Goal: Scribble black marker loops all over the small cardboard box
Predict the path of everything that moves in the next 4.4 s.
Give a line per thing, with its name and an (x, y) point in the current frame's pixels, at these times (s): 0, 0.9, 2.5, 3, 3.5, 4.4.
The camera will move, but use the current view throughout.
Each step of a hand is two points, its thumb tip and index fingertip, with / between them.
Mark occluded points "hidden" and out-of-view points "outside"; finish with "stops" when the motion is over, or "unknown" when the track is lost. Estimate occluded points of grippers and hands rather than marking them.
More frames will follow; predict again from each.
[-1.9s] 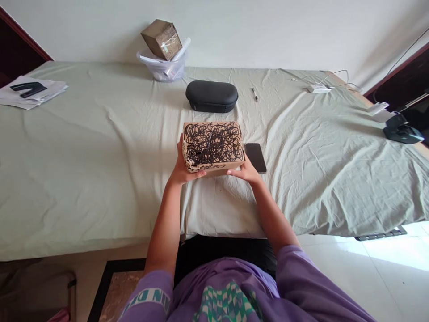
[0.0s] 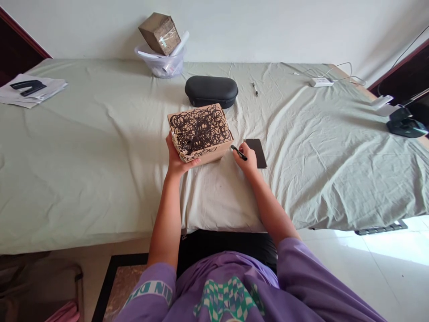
small cardboard box with black scribbles: (200, 135) (202, 136) (202, 141) (202, 139) (198, 136) (196, 128)
black marker: (239, 153) (244, 151) (227, 163) (227, 153) (231, 150) (247, 118)
left hand: (201, 165)/(175, 129) (202, 164)/(176, 129) (196, 152)/(186, 133) (199, 153)/(181, 128) (198, 154)/(172, 128) (187, 156)/(157, 135)
right hand: (235, 151)/(240, 151) (238, 148)/(237, 146) (209, 147)/(206, 149) (208, 144)/(206, 147) (213, 136)/(205, 133) (233, 121)/(234, 110)

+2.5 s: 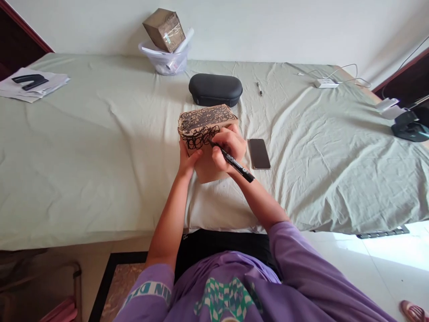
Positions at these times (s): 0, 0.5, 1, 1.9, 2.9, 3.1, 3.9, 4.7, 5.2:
small cardboard box with black scribbles: (208, 140) (208, 138) (204, 134) (203, 126) (203, 126) (203, 126) (203, 126) (203, 126) (206, 117)
black marker: (233, 163) (232, 152) (237, 149) (253, 118) (240, 133) (231, 141) (226, 139) (264, 118) (242, 130)
black marker cap: hidden hidden hidden (239, 125) (180, 153) (169, 148) (196, 154) (235, 126) (232, 125)
left hand: (201, 151)/(190, 132) (203, 152)/(185, 126) (202, 152)/(176, 125) (191, 155)/(162, 133) (181, 155)/(182, 147) (173, 151)/(171, 143) (198, 156)/(195, 151) (193, 157)/(158, 127) (209, 155)/(178, 124)
right hand: (215, 146)/(213, 148) (214, 143)/(211, 145) (219, 135)/(211, 132) (238, 120)/(241, 108) (220, 131)/(214, 132) (212, 143)/(212, 138) (207, 139)/(209, 142) (244, 118)/(244, 121) (233, 129)/(230, 127)

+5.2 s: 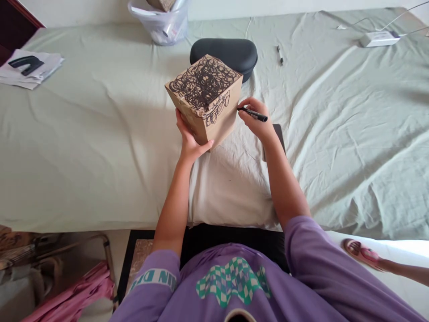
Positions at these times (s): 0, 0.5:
small cardboard box with black scribbles: (205, 100) (212, 114)
left hand: (214, 145)/(176, 110) (202, 157)/(195, 119)
right hand: (242, 112)/(239, 110) (244, 130)/(233, 124)

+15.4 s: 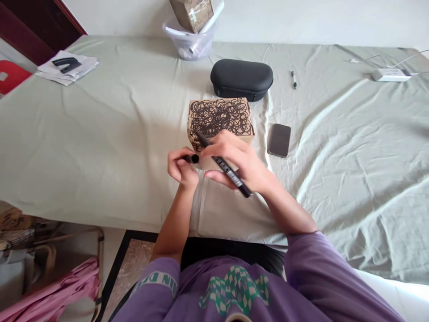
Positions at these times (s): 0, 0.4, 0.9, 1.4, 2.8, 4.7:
small cardboard box with black scribbles: (221, 127) (221, 127) (221, 127) (221, 127) (227, 129) (229, 124)
black marker: (227, 169) (250, 143) (236, 150) (240, 152) hidden hidden
black marker cap: hidden (189, 154) (203, 161) (209, 158) hidden hidden
black smartphone: (280, 140) (280, 140) (280, 140) (280, 140) (275, 140) (200, 177)
right hand: (209, 170)/(201, 163) (227, 137)/(227, 145) (211, 144)/(215, 156) (208, 152)/(212, 156) (266, 142)/(291, 125) (214, 153)/(179, 176)

